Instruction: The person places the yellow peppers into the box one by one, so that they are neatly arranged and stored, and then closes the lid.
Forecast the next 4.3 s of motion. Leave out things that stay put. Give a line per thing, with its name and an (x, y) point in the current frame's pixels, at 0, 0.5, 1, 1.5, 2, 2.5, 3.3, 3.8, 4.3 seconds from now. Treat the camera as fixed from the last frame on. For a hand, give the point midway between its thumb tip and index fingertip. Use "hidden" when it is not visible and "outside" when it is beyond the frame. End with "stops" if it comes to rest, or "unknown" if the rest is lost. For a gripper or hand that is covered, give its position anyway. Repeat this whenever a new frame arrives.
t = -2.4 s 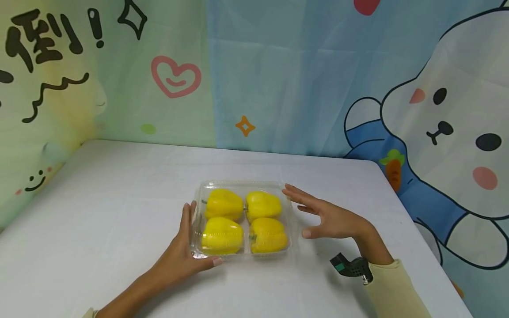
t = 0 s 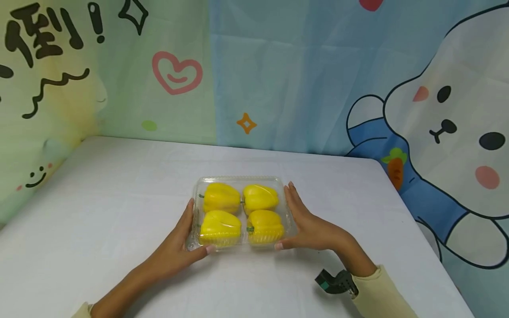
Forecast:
left hand: (210, 218) (205, 218) (202, 223) (201, 229) (201, 228) (201, 233) stops

